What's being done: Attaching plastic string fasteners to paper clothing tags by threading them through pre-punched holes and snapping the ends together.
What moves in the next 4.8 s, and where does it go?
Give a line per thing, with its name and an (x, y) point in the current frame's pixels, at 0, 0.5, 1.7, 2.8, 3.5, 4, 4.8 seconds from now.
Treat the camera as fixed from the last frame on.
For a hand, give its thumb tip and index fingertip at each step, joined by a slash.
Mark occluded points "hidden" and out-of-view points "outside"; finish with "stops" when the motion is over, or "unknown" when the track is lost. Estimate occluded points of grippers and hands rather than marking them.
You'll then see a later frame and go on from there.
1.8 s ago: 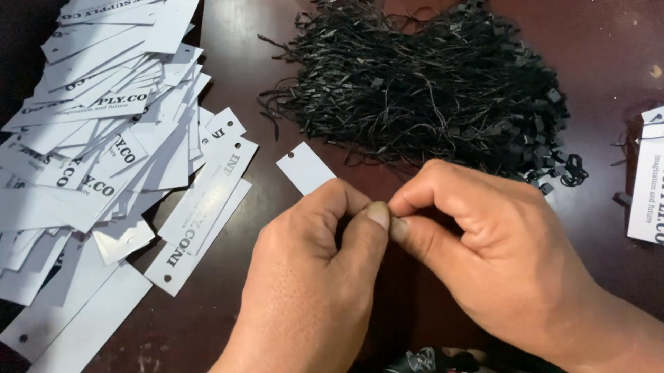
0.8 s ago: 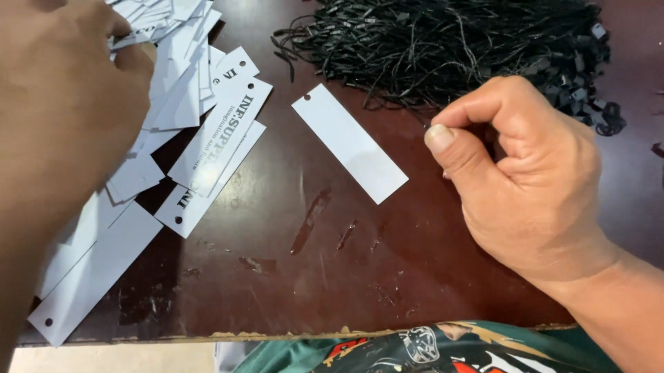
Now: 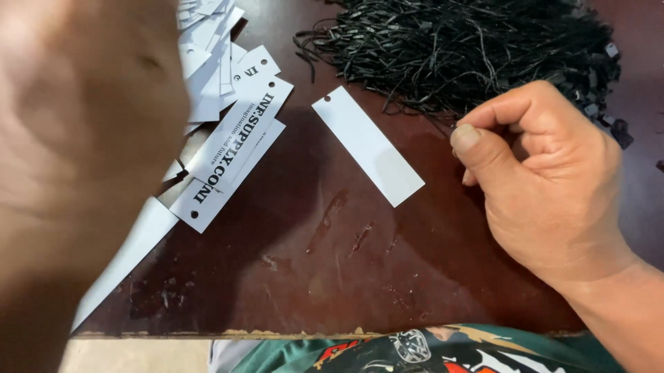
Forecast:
white paper clothing tag: hidden (423, 111) (488, 129) (471, 157) (482, 220) (463, 213) (451, 219)
black string fastener: (452, 126) (466, 125) (485, 138) (471, 125) hidden hidden hidden
left hand: (97, 32)/(127, 67) (421, 117)/(411, 113) (497, 109)/(485, 133) (486, 176)/(484, 120) (476, 133)/(476, 156) (480, 130)/(481, 131) (494, 124)/(485, 153)
right hand: (463, 127)/(473, 136) (471, 120)/(480, 135) (491, 138)/(495, 145) (477, 125)/(485, 133) (471, 139)/(476, 133) (470, 136)/(474, 139) (485, 138)/(504, 126)

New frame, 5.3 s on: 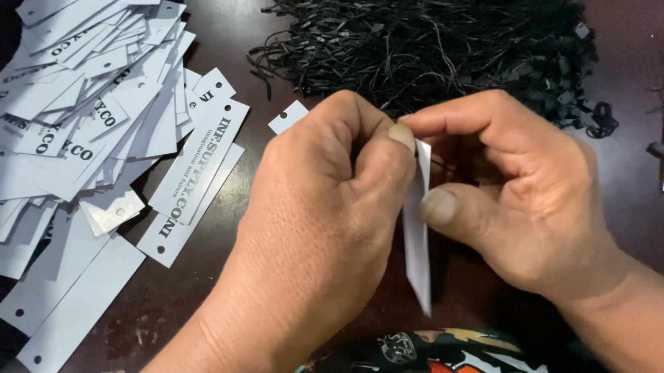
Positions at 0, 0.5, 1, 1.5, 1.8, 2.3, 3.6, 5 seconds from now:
white paper clothing tag: (418, 228) (416, 197) (477, 225) (518, 169) (623, 132) (636, 215) (480, 228) (493, 162)
black string fastener: (434, 161) (344, 118) (403, 206) (432, 128) (496, 143) (467, 223) (415, 205) (446, 134)
left hand: (390, 136)/(391, 180) (230, 98)/(251, 109) (426, 235)/(352, 269) (399, 194)/(385, 248) (409, 263)/(372, 310) (401, 201)/(336, 251) (376, 155)/(394, 173) (423, 118)/(462, 121)
right hand: (423, 203)/(409, 131) (441, 149)/(433, 106) (457, 165)/(441, 121) (476, 151)/(470, 142) (625, 37)/(566, 31) (575, 106)/(615, 177) (434, 188)/(443, 205) (456, 111)/(460, 105)

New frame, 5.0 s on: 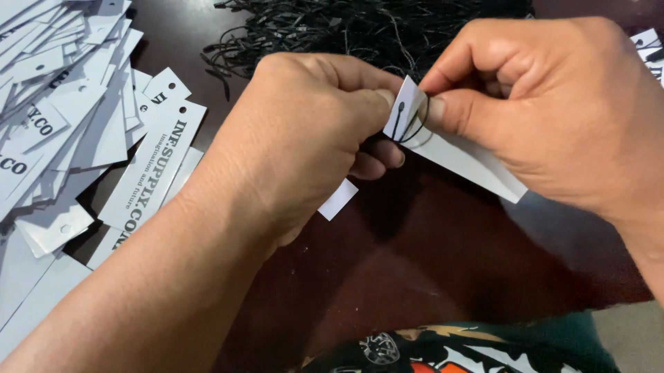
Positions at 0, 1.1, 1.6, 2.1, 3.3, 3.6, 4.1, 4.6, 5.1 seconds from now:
white paper clothing tag: (456, 151) hidden (646, 71) (623, 12) outside stops
black string fastener: (411, 126) hidden (627, 26) outside outside stops
left hand: (386, 111)/(426, 113) (334, 132)/(356, 123) (332, 138)/(354, 127) (329, 146)/(352, 132) (296, 117)/(317, 96) (184, 135)/(166, 121) (94, 159)/(34, 130) (94, 168)/(36, 134) (95, 169)/(43, 135)

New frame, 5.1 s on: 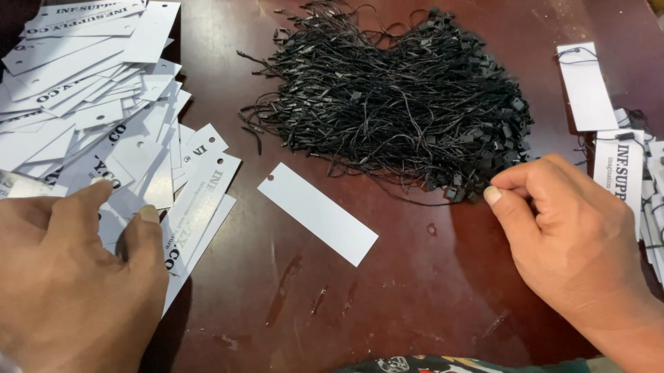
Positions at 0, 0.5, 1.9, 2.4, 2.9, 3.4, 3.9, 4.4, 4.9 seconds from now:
black string fastener: (486, 186) (499, 184) (506, 180) (512, 174) (518, 175) (560, 142) (546, 128) (376, 195) (288, 205)
left hand: (140, 212)/(100, 182) (139, 210)/(98, 182) (140, 211)/(98, 185) (149, 214)/(109, 180) (489, 231)/(490, 181) (500, 154)/(499, 156) (416, 127)/(423, 124) (343, 185)/(350, 173) (268, 209)/(277, 190)
right hand: (503, 190)/(504, 195) (524, 177)/(527, 186) (518, 185)/(534, 178) (564, 149)/(550, 131) (563, 148)/(562, 144) (647, 121)/(640, 123) unknown

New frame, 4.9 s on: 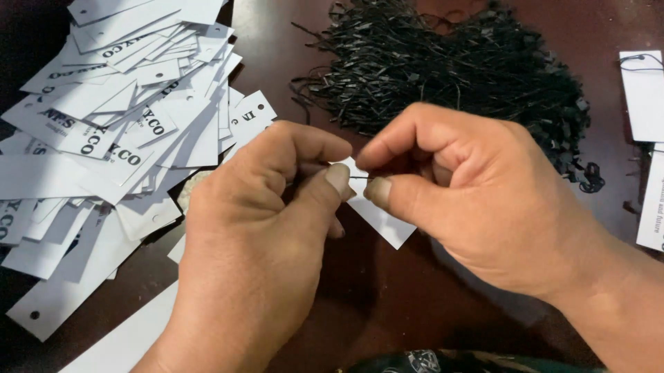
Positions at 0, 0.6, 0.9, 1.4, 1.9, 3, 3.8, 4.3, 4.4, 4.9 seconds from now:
white paper clothing tag: hidden hidden hidden hidden hidden (369, 175) (401, 201) (420, 205) (420, 204) (421, 226)
black string fastener: (359, 177) (400, 191) (391, 195) (387, 202) (391, 202) (396, 200) (430, 156) (424, 157) (425, 157) hidden
left hand: (341, 178)/(350, 161) (292, 210)/(279, 184) (181, 129)/(105, 95) (161, 80)/(145, 63) (183, 72)/(144, 63) (319, 154)/(298, 174) (397, 156)/(411, 148) (419, 180)/(429, 156) (418, 181)/(420, 147) (419, 192)/(425, 156)
right hand: (369, 186)/(355, 169) (403, 189)/(404, 198) (398, 193)/(397, 201) (394, 199)/(395, 204) (399, 198)/(399, 204) (401, 196)/(397, 200) (431, 155)/(438, 161) (428, 157)/(437, 167) (428, 157)/(437, 166) (423, 166)/(430, 175)

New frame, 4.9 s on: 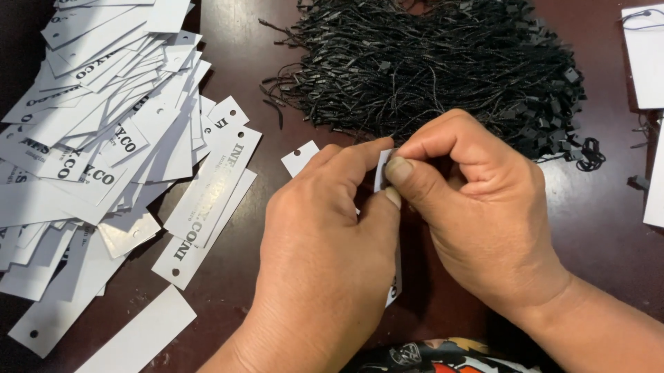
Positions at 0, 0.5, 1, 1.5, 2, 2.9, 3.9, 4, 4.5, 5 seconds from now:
white paper clothing tag: (393, 223) (400, 233) (398, 236) (385, 243) (426, 234) (479, 217) (434, 214) (431, 208) (417, 214) (420, 234)
black string fastener: hidden hidden hidden hidden (411, 166) (457, 118) (438, 156) (426, 157) (441, 176) (440, 216)
left hand: (386, 189)/(394, 149) (385, 164)/(403, 153) (392, 162)/(396, 163) (394, 158)/(396, 171) (379, 132)/(374, 173) (230, 172)/(237, 174) (417, 191)/(430, 205) (406, 188)/(421, 205) (402, 178)/(403, 213) (405, 193)/(377, 210)
right hand: (392, 161)/(400, 169) (393, 163)/(407, 167) (392, 163)/(400, 173) (392, 161)/(408, 169) (408, 186)/(387, 140) (483, 120)/(470, 105) (476, 124)/(483, 120) (478, 119)/(476, 119) (483, 150)/(484, 134) (437, 174)/(422, 158)

